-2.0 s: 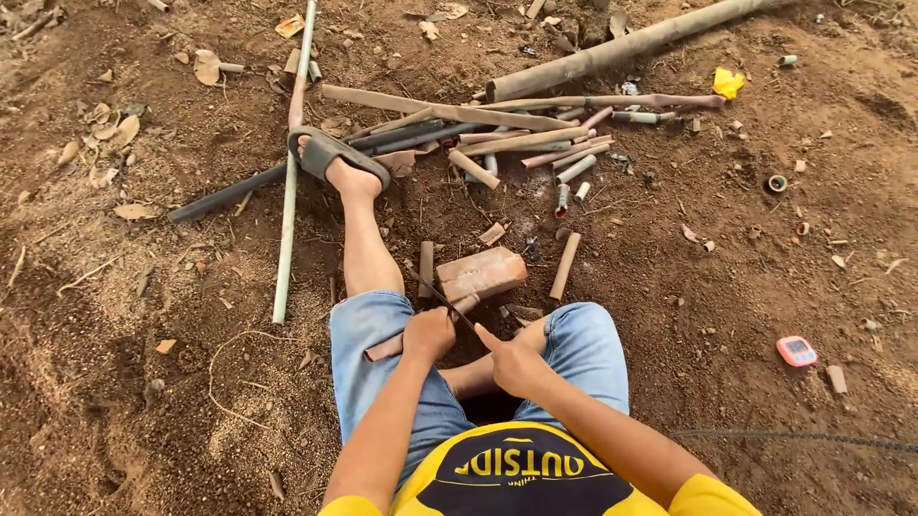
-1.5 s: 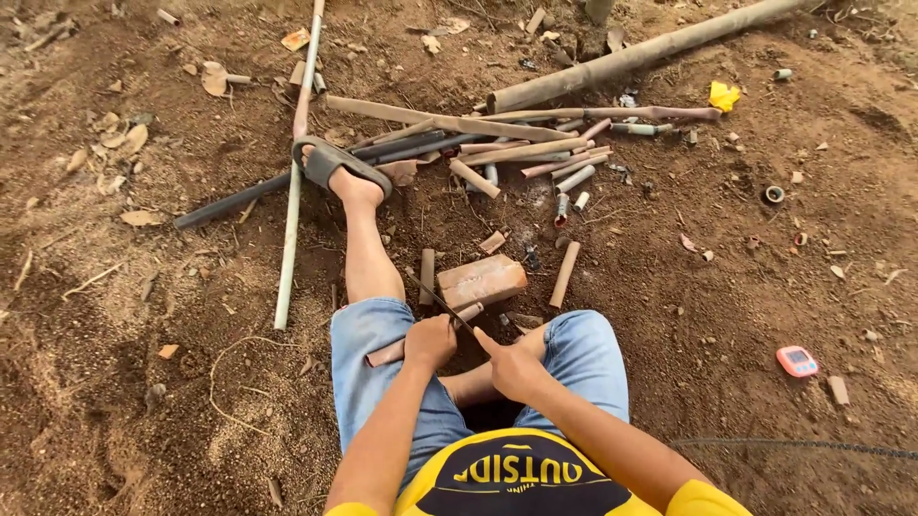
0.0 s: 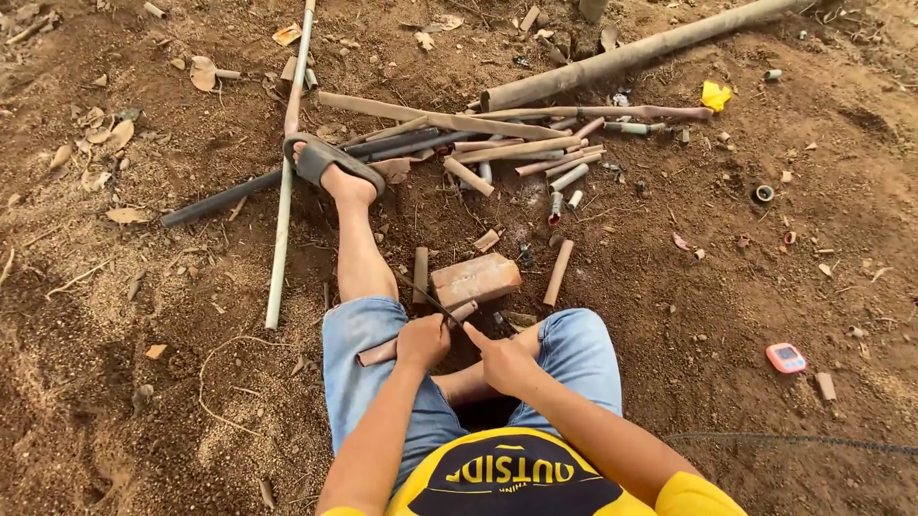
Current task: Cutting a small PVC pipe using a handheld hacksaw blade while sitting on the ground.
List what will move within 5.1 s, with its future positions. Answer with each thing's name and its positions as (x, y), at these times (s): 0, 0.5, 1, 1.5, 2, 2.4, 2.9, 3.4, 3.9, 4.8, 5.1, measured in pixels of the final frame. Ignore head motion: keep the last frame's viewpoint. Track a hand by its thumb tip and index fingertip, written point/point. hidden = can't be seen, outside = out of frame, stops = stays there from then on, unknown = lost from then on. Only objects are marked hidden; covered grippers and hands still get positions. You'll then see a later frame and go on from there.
right hand: (485, 355)/(468, 322) (492, 359)/(471, 332) (494, 359)/(476, 327) (502, 363)/(469, 346) (491, 359)/(476, 326) (489, 357)/(474, 321) (494, 361)/(482, 325) (499, 357)/(483, 322) (491, 351)/(475, 318) stops

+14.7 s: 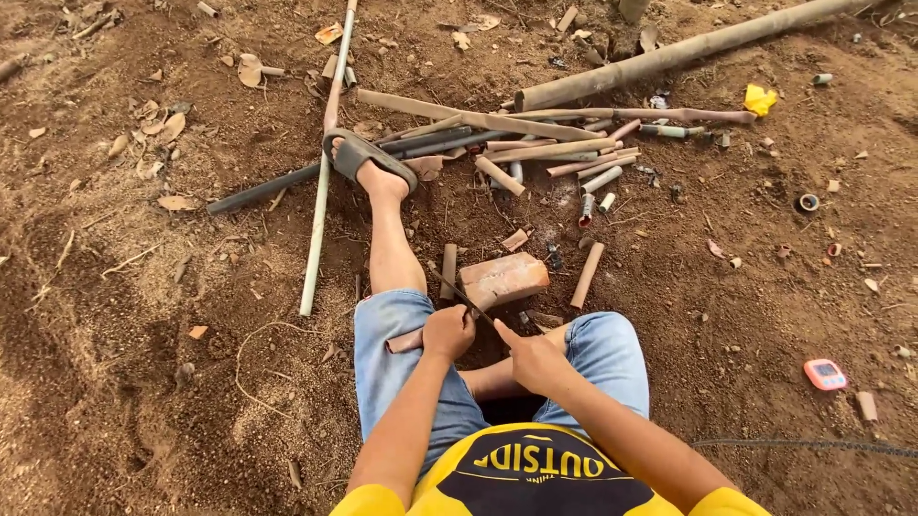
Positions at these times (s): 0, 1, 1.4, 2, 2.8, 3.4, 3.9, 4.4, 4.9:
left hand: (468, 314)/(464, 321) (477, 327)/(473, 334) (480, 329)/(474, 338) (470, 314)/(465, 322) (474, 316)/(468, 322) (470, 314)/(464, 320) (474, 319)/(467, 322) (472, 325)/(464, 329) (461, 319)/(456, 322)
right hand: (514, 350)/(499, 317) (514, 354)/(496, 326) (512, 356)/(497, 323) (516, 352)/(499, 320) (521, 352)/(502, 320) (519, 352)/(503, 320) (516, 347)/(499, 312) (529, 364)/(502, 330) (509, 364)/(491, 332)

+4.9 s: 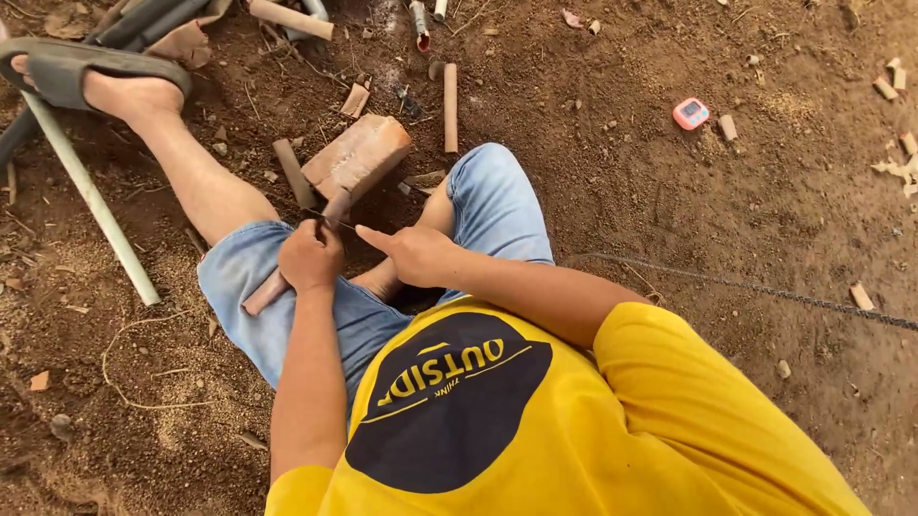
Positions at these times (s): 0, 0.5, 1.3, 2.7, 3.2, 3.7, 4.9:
short pinkish-brown PVC pipe: (300, 255) (305, 253) (306, 250) (311, 248) stops
left hand: (323, 225)/(320, 231) (325, 223)/(323, 229) (330, 219)/(328, 225) (335, 216)/(333, 223) (342, 222)/(340, 232) (336, 223)/(335, 236) (345, 222)/(341, 232)
right hand: (397, 252)/(362, 227) (404, 253)/(368, 226) (411, 240)/(371, 223) (421, 252)/(389, 226) (417, 246)/(382, 219) (408, 239)/(375, 225) (407, 233)/(367, 215)

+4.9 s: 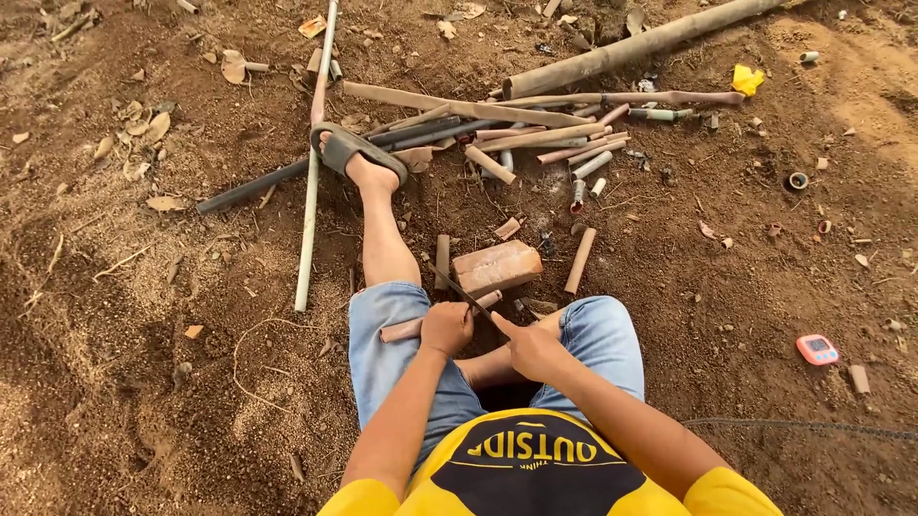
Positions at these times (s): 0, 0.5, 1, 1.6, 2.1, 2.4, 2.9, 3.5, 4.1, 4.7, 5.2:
right hand: (513, 341)/(491, 312) (508, 343)/(493, 309) (510, 352)/(488, 318) (513, 352)/(498, 320) (512, 344)/(497, 324) (513, 352)/(495, 318) (510, 346)/(496, 315) (520, 351)/(498, 324) (523, 348)/(506, 320) (524, 351)/(508, 317) (529, 349)/(513, 319)

